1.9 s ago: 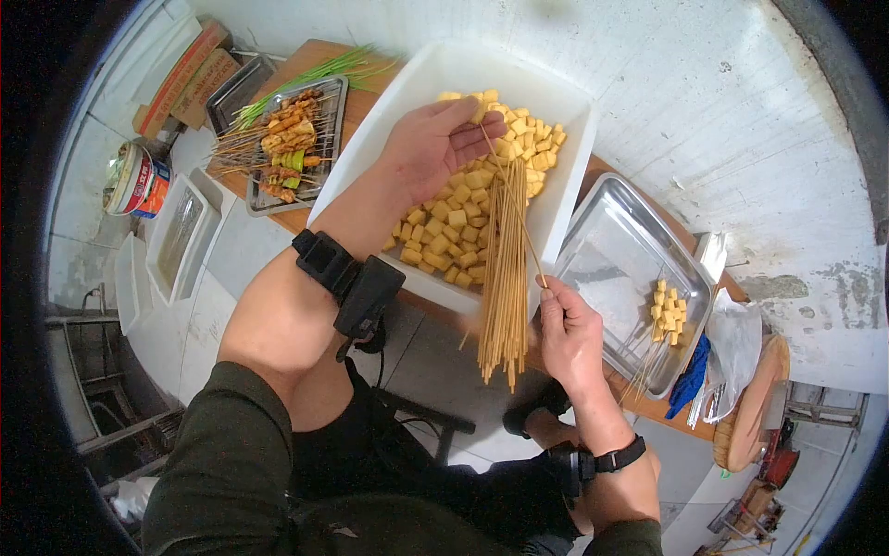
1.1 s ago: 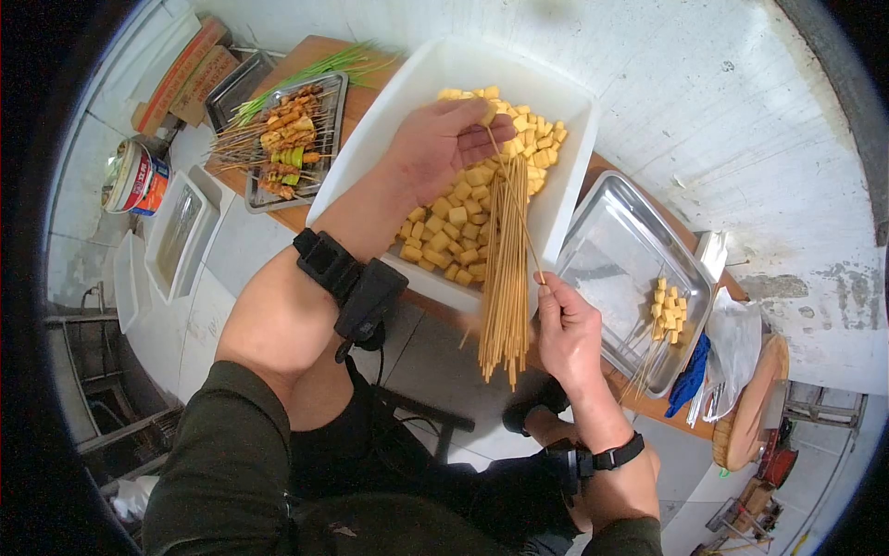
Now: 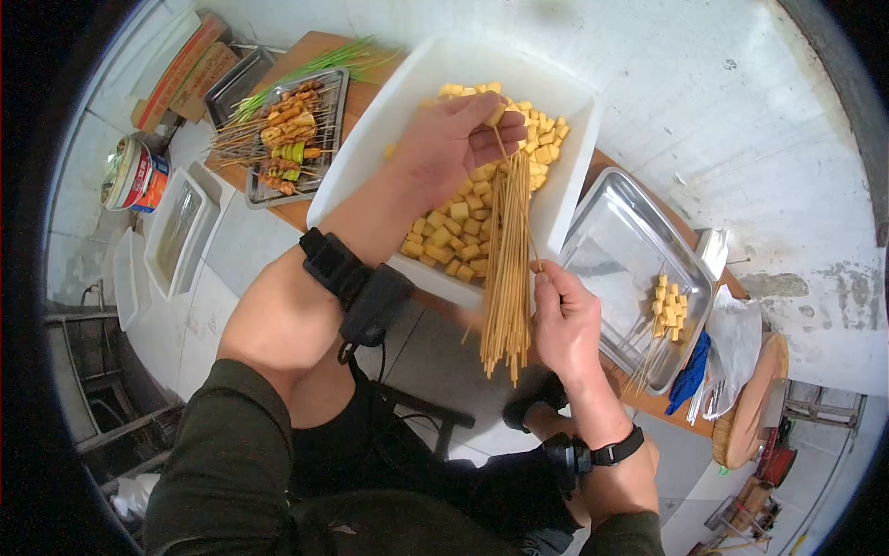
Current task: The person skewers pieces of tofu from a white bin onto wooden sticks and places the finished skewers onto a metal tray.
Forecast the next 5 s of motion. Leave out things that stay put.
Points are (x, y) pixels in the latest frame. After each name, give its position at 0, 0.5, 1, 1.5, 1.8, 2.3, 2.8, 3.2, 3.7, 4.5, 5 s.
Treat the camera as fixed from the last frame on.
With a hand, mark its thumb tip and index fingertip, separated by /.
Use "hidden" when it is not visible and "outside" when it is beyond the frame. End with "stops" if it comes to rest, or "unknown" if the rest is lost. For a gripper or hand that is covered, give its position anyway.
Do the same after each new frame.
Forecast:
wooden skewer: (521, 195) (519, 186) (552, 171) (544, 185) (549, 187) (527, 200) (521, 197) (521, 197) (522, 195) (528, 175) (531, 176)
yellow tofu cube: (495, 114) (507, 129) (548, 160) (539, 174) (545, 177) (523, 193) (520, 196) (518, 195) (519, 194) (525, 171) (529, 182)
yellow tofu cube: hidden hidden hidden hidden (483, 178) (489, 119) (480, 103) (480, 103) (490, 113) (520, 144) (527, 156)
left hand: (487, 95)/(504, 102) (503, 110)/(520, 123) (486, 191)/(467, 197) (452, 248)/(432, 228) (479, 189)/(459, 199) (479, 104)/(491, 116) (472, 90)/(487, 101) (470, 90)/(484, 99) (480, 98)/(496, 106) (517, 129)/(532, 144) (527, 145)/(539, 161)
right hand: (542, 277)/(537, 266) (540, 274)/(533, 264) (567, 259)/(554, 256) (564, 272)/(553, 267) (570, 275)/(562, 268) (556, 288)/(550, 279) (552, 286)/(546, 280) (552, 286)/(546, 277) (550, 284)/(543, 273) (547, 261)/(536, 256) (546, 259)/(535, 255)

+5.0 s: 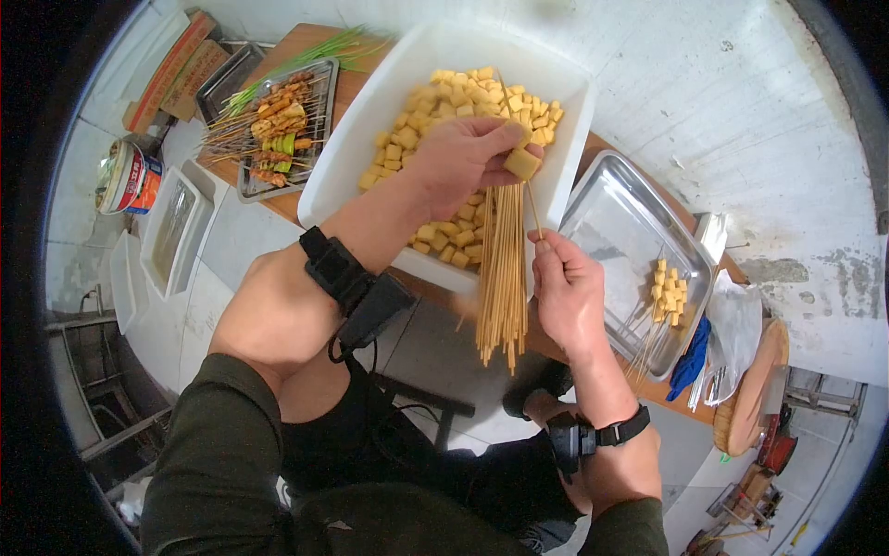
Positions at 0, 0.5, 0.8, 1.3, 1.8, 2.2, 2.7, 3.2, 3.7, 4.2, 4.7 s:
wooden skewer: (524, 158) (533, 170) (533, 171) (539, 171) (514, 179) (512, 180) (513, 179) (515, 177) (518, 163) (517, 163) (518, 173)
yellow tofu cube: (522, 164) (534, 178) (535, 178) (541, 178) (518, 192) (517, 193) (518, 192) (516, 187) (520, 176) (519, 174) (520, 182)
yellow tofu cube: (520, 138) (525, 151) (524, 151) (529, 149) (505, 163) (503, 164) (504, 163) (506, 158) (512, 145) (511, 144) (515, 153)
yellow tofu cube: hidden hidden hidden (481, 136) (471, 88) (465, 83) (474, 91) (488, 103) (506, 118) (507, 116) (514, 125)
left hand: (519, 126)/(532, 143) (430, 239)/(415, 224) (423, 235)/(421, 226) (479, 129)/(480, 143) (460, 78)/(475, 86) (455, 74)/(472, 82) (465, 78)/(482, 87) (479, 89)/(495, 98) (502, 106)/(519, 126) (507, 109)/(523, 130) (511, 116)/(524, 139)
right hand: (541, 242)/(530, 238) (558, 256)/(549, 251) (557, 259)/(548, 254) (562, 260)/(553, 252) (546, 268)/(537, 262) (547, 267)/(537, 259) (544, 267)/(535, 260) (539, 259)/(530, 253) (538, 252)/(525, 248) (536, 256)/(520, 254) (535, 256)/(517, 256)

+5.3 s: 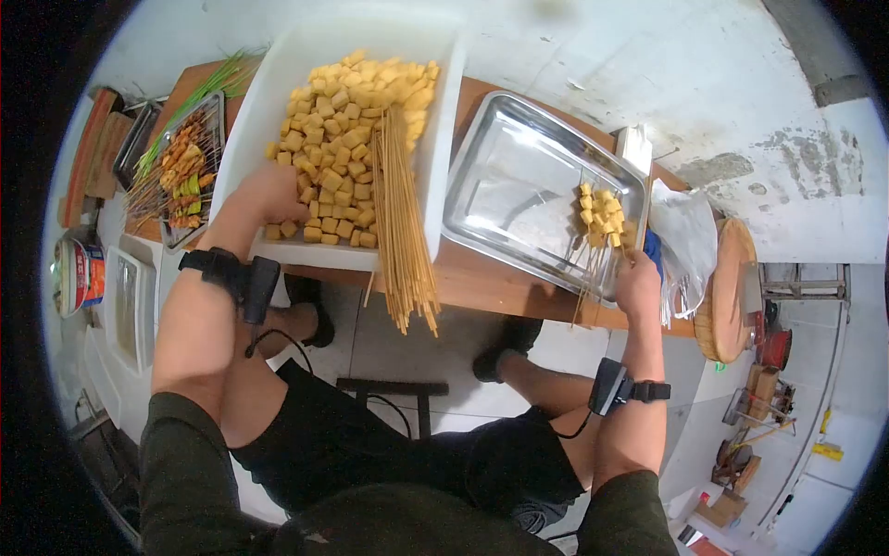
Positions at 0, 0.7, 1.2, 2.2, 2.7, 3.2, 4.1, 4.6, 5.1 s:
wooden skewer: hidden hidden (415, 177) (410, 149) (400, 151) (393, 149) (393, 148) (392, 148) (385, 146)
yellow tofu cube: hidden hidden (321, 152) (333, 80) (331, 82) (324, 79) (326, 76) (334, 81) (336, 81)
left hand: (298, 213)/(284, 198) (313, 207)/(294, 201) (325, 164)/(308, 175) (325, 74)/(339, 79) (318, 72)/(337, 78) (314, 69)/(335, 76) (314, 69)/(335, 74) (324, 74)/(344, 77) (325, 73)/(346, 78)
right hand: (626, 257)/(628, 252) (401, 235)/(425, 226) (438, 225)/(447, 226) (464, 224)/(461, 216) (461, 229)/(457, 223) (459, 229)/(456, 223) (457, 227)/(453, 221) (449, 227)/(444, 221) (438, 223)/(431, 219)

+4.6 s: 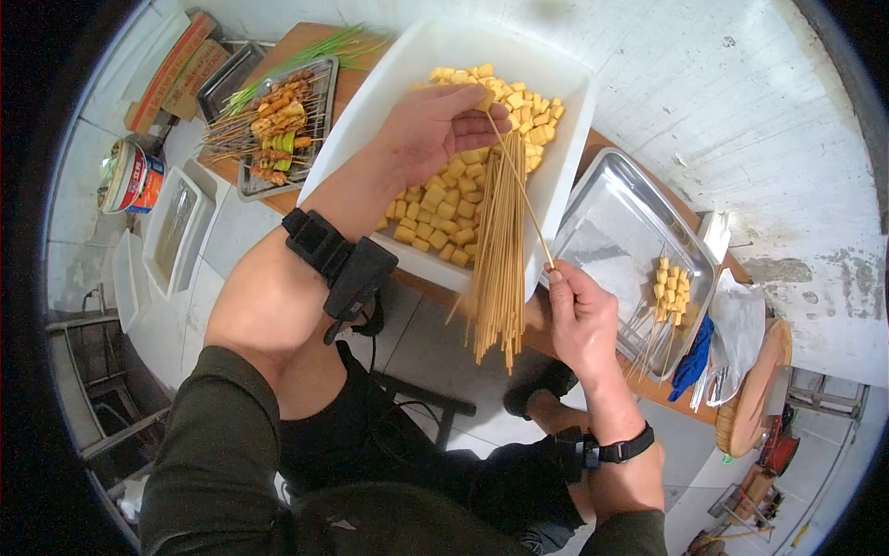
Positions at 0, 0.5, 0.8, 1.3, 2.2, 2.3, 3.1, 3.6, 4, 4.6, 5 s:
wooden skewer: (522, 185) (517, 181) (517, 163) (535, 172) (534, 171) (531, 171) (531, 180) (518, 179) stops
yellow tofu cube: (483, 99) (485, 99) (510, 132) (526, 154) (525, 147) (521, 148) (519, 156) (509, 165) (508, 164) (510, 162) (511, 156)
yellow tofu cube: hidden hidden hidden hidden (481, 114) (480, 111) (483, 92) (470, 79) (469, 77) (479, 82) (491, 91)
left hand: (476, 87)/(493, 98) (478, 87)/(495, 99) (506, 118)/(518, 140) (414, 241)/(394, 222) (474, 107)/(483, 115) (475, 105)/(483, 113) (477, 83)/(489, 94) (460, 68)/(479, 76) (458, 65)/(478, 74) (469, 74)/(488, 81) (479, 81)/(499, 92)
right hand: (557, 278)/(551, 270) (549, 273)/(541, 265) (547, 261)/(538, 251) (564, 261)/(561, 258) (560, 263)/(555, 260) (560, 264)/(555, 260) (557, 272)/(554, 265) (554, 275)/(550, 269) (554, 275)/(550, 266) stops

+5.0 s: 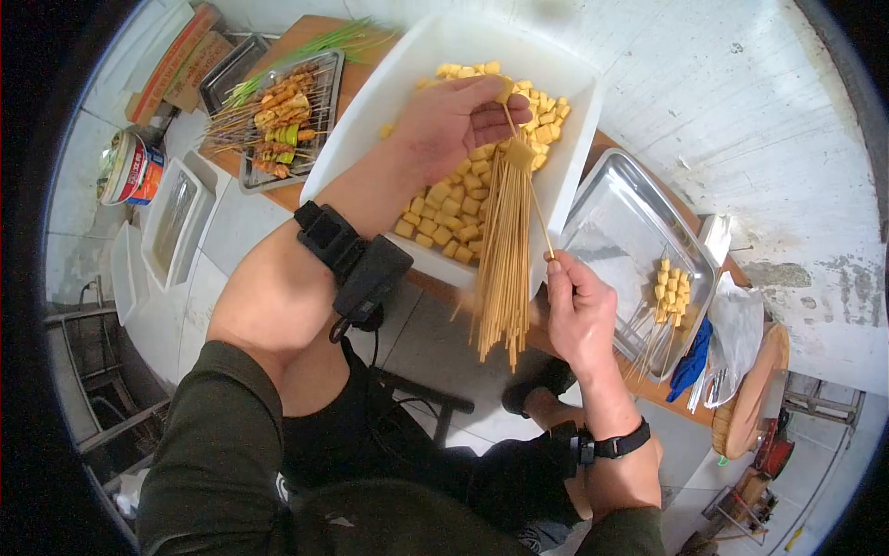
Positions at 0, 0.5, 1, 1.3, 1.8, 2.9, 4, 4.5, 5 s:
wooden skewer: (529, 174) (533, 161) (545, 178) (536, 174) (548, 180) (607, 183) (540, 185) stops
yellow tofu cube: (520, 154) (525, 141) (536, 155) (525, 153) (537, 155) (610, 147) (533, 172) (534, 170) (535, 163)
yellow tofu cube: (501, 89) (522, 111) (527, 128) (517, 126) (527, 128) (612, 117) (521, 143) (522, 140) (522, 134)
yellow tofu cube: hidden hidden hidden hidden (479, 146) (491, 101) (497, 87) (508, 97) (515, 105)
left hand: (490, 78)/(510, 90) (516, 97)/(534, 116) (415, 203)/(395, 190) (440, 206)/(428, 186) (482, 167)/(464, 167) (486, 87)/(495, 98) (494, 73)/(510, 89) (506, 82)/(521, 98) (514, 96)/(525, 109)
right hand: (557, 268)/(551, 260) (556, 258)/(549, 252) (572, 264)/(566, 259) (567, 263)/(562, 258) (573, 267)/(567, 262) (602, 263)/(587, 261) (575, 275)/(571, 270) (573, 279)/(570, 274) (573, 271)/(571, 267)

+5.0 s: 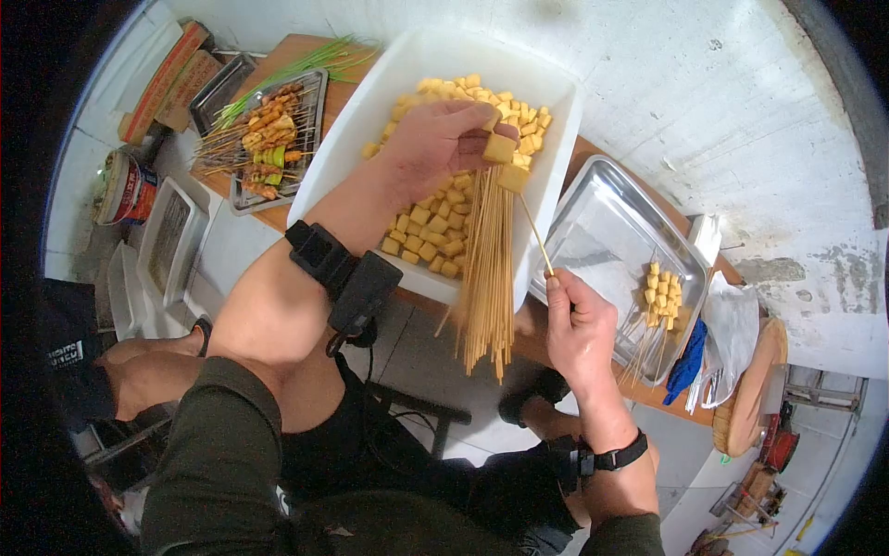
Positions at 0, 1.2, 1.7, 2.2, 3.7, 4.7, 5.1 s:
wooden skewer: (521, 193) (519, 182) (520, 185) (665, 257) hidden hidden hidden
yellow tofu cube: (513, 177) (511, 168) (516, 179) (667, 240) hidden hidden hidden
yellow tofu cube: (499, 149) (499, 139) (508, 152) (668, 218) hidden hidden hidden
yellow tofu cube: (490, 120) (493, 114) (502, 127) (669, 197) hidden hidden hidden
wooden skewer: hidden hidden hidden hidden (514, 232) (528, 217) (513, 205)
yellow tofu cube: hidden hidden hidden hidden hidden (467, 131) (472, 111)
left hand: (489, 111)/(501, 123) (493, 102)/(512, 123) (505, 119)/(522, 137) (432, 178)/(412, 160) (432, 178)/(427, 165) (474, 138)/(471, 133) (461, 102)/(474, 111)
right hand: (554, 283)/(553, 278) (548, 269)/(545, 265) (545, 267)/(541, 265) (659, 306)/(653, 304) (518, 279)/(528, 283) (542, 290)/(545, 269) (537, 292)/(535, 268)

